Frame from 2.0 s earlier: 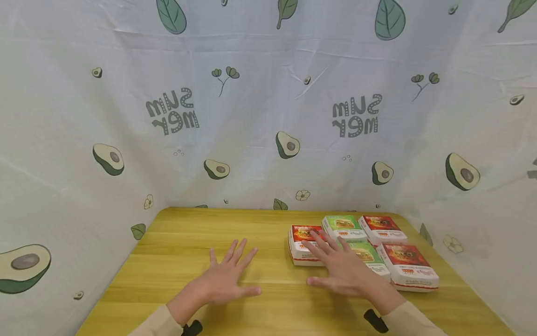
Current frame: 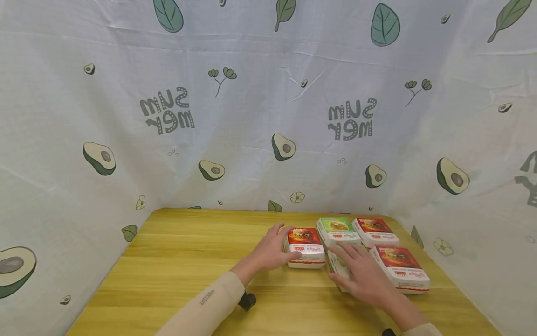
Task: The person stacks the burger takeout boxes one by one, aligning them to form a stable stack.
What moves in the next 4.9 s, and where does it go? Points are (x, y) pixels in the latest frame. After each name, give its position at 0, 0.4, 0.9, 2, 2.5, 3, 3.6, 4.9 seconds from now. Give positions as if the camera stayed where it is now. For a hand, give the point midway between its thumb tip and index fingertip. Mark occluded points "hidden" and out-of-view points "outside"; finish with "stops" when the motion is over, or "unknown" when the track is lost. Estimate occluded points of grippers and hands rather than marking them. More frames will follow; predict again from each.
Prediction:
red and white burger box: (305, 247) (305, 247) (306, 248) (308, 248) (305, 248) (289, 248) (276, 248) (267, 245)
left hand: (308, 241) (312, 240) (317, 243) (315, 250) (311, 250) (296, 250) (282, 251) (275, 248)
right hand: (340, 263) (341, 268) (342, 270) (346, 270) stops

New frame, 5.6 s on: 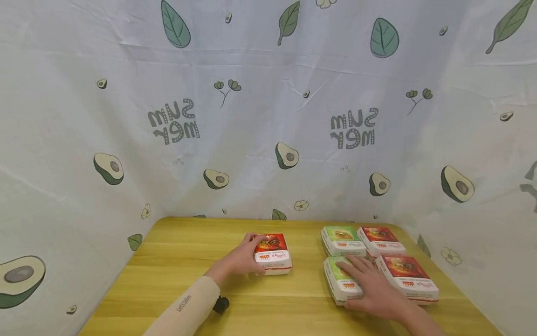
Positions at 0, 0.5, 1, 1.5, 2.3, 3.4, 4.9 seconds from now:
green and white burger box: (347, 277) (346, 277) (345, 277) (340, 274) (328, 260) (310, 243) (291, 236)
right hand: (348, 284) (349, 284) (348, 282) (343, 280) (333, 267) (316, 248) (295, 242)

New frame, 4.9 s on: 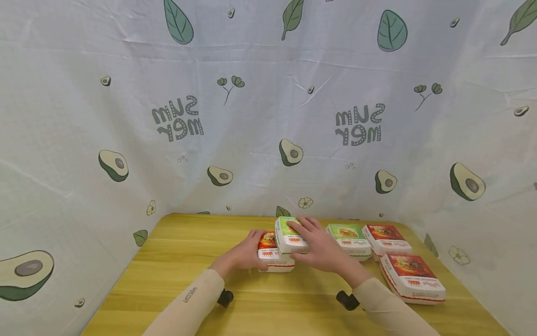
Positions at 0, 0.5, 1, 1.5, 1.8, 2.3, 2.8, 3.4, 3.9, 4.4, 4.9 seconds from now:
green and white burger box: (294, 234) (289, 233) (286, 232) (284, 232) (283, 232) (280, 232) (279, 232) (277, 232) stops
right hand: (299, 240) (294, 239) (291, 237) (290, 237) (289, 237) (286, 237) (287, 235) (286, 234) stops

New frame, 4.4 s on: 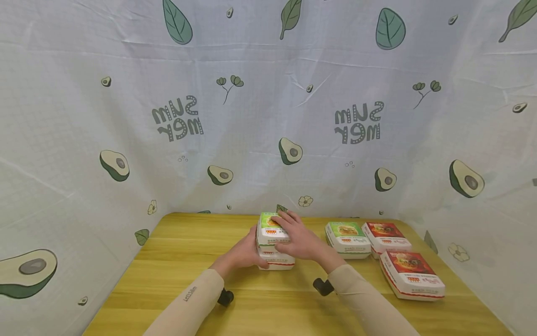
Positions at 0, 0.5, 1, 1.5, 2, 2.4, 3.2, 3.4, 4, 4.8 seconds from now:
left hand: (277, 246) (277, 246) (277, 247) (278, 247) (278, 247) (278, 248) (276, 242) (273, 238) (282, 237) (283, 236)

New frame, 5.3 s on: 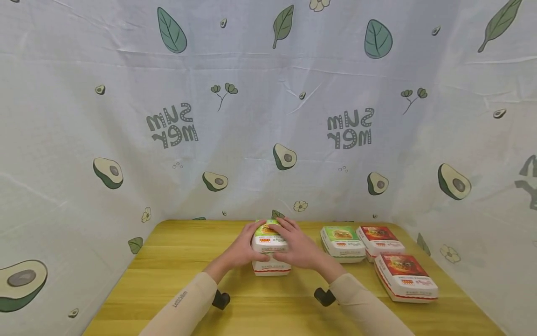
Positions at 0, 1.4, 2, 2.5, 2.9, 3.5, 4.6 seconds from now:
right hand: (281, 242) (317, 250) (347, 259) (366, 264) (383, 269) (395, 273) (406, 281)

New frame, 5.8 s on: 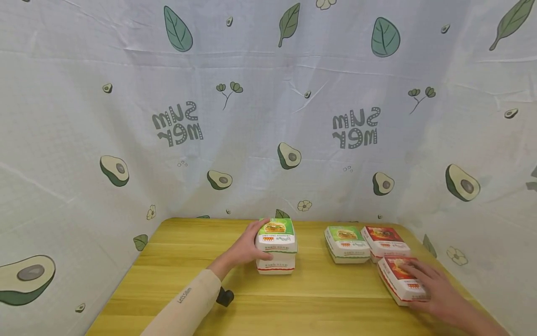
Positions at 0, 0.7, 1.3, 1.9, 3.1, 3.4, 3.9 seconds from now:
red and white burger box: (406, 280) (408, 281) (406, 281) (406, 280) (392, 266) (387, 264) (377, 257)
right hand: (414, 287) (416, 288) (415, 287) (415, 286) (401, 276) (396, 273) (386, 264)

